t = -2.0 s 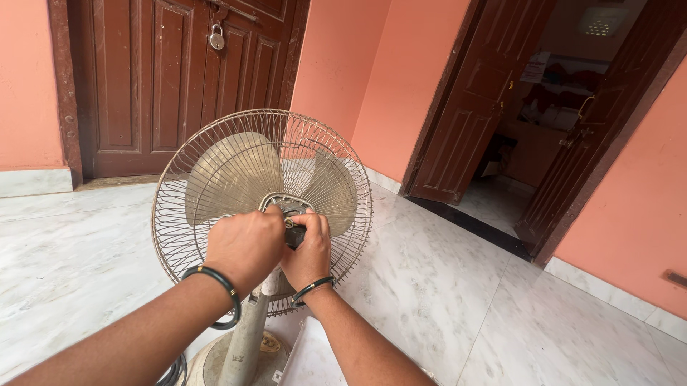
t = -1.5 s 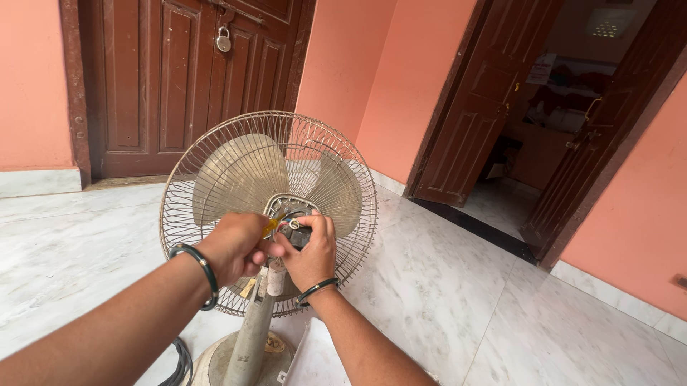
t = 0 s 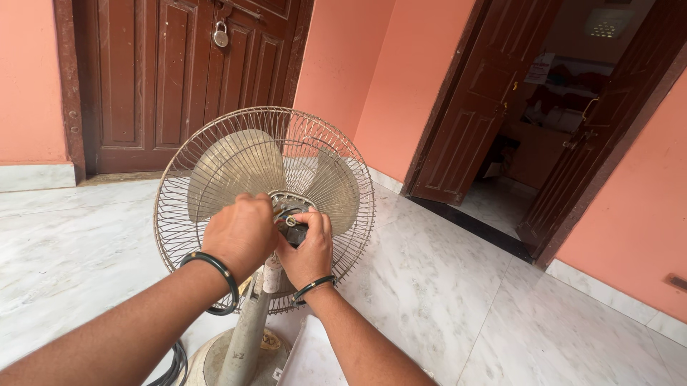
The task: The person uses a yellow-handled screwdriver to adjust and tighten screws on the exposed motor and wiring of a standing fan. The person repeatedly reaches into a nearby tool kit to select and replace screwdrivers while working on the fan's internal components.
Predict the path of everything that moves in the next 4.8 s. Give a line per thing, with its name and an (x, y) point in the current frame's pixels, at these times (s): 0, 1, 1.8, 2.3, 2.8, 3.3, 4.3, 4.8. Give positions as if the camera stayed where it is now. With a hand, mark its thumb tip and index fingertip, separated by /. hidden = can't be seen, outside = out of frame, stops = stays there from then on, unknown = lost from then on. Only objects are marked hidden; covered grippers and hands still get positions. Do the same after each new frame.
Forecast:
yellow-handled screwdriver: (276, 219) (265, 195) (281, 199) (284, 200) (287, 200) (282, 201) hidden hidden
left hand: (270, 230)/(259, 217) (276, 206)/(272, 215) (278, 213)/(287, 204) (283, 210)/(287, 205) (283, 211)/(287, 204) (280, 212)/(285, 200) (264, 236)/(264, 226) (267, 235)/(266, 232)

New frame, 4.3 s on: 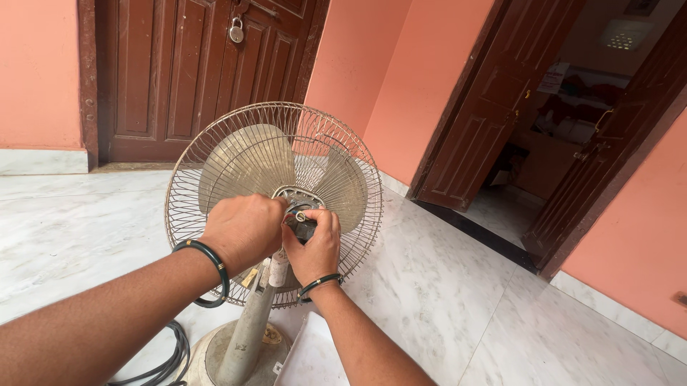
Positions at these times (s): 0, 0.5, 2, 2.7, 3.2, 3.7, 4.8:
left hand: (274, 228)/(274, 219) (277, 228)/(276, 225) (287, 224)/(276, 223) (290, 229)/(287, 223) (287, 216)/(279, 217) (282, 220)/(274, 218) (279, 228)/(273, 227)

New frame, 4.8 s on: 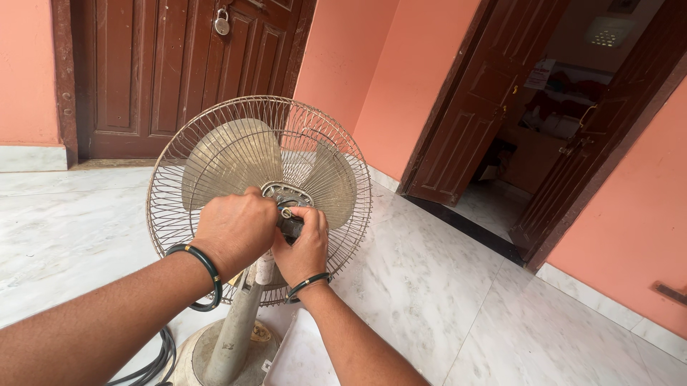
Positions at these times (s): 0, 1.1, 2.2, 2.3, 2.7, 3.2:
left hand: (263, 226)/(257, 224) (269, 214)/(263, 235) (265, 230)/(255, 230) (265, 230)/(255, 231) (265, 226)/(258, 224) (273, 215)/(259, 218)

